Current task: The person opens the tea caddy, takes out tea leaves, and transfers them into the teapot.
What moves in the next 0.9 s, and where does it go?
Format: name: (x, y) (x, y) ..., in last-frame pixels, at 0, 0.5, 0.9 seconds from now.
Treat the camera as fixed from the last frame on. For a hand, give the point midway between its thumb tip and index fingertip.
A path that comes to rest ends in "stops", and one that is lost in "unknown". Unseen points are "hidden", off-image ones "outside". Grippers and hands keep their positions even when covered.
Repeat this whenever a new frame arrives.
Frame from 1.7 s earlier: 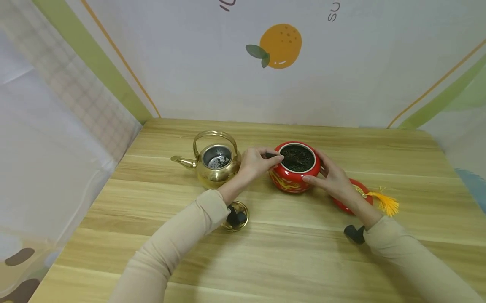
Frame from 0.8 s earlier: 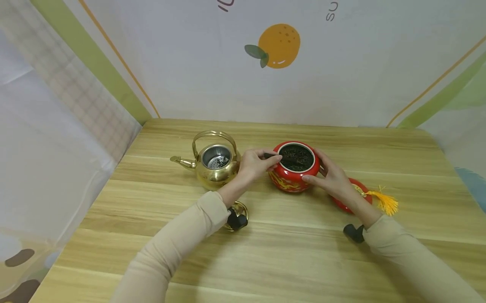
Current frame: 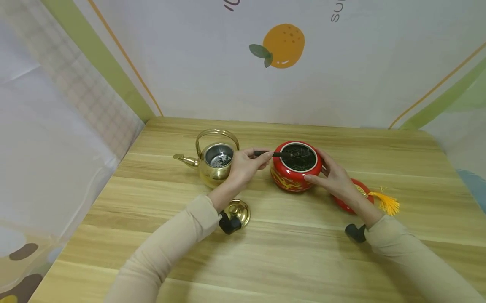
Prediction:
left hand: (268, 152) (262, 152) (257, 152)

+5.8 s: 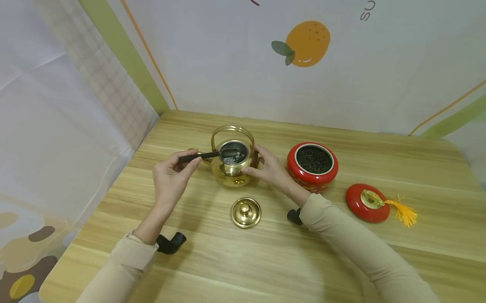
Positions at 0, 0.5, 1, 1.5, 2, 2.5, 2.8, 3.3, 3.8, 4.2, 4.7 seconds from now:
dark tea scoop: (209, 155) (186, 165) (170, 184) (169, 188) (171, 192) (177, 199) (178, 200) (179, 201) (182, 198) stops
left hand: (194, 156) (171, 165) (156, 183) (155, 187) (158, 196) (162, 210) (165, 213) (166, 214) (170, 201) (214, 199) (243, 208)

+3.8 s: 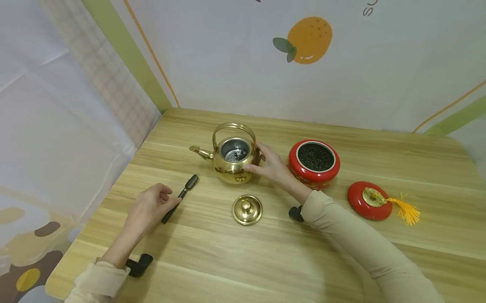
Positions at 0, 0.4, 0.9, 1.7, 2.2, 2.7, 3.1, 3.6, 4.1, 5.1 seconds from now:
gold teapot lid: (247, 210) (247, 210) (247, 210) (244, 204) (226, 170) (231, 150) (236, 150) stops
left hand: (172, 198) (215, 196) (244, 205) (240, 202) (219, 166) (222, 143) (226, 141) (229, 141) stops

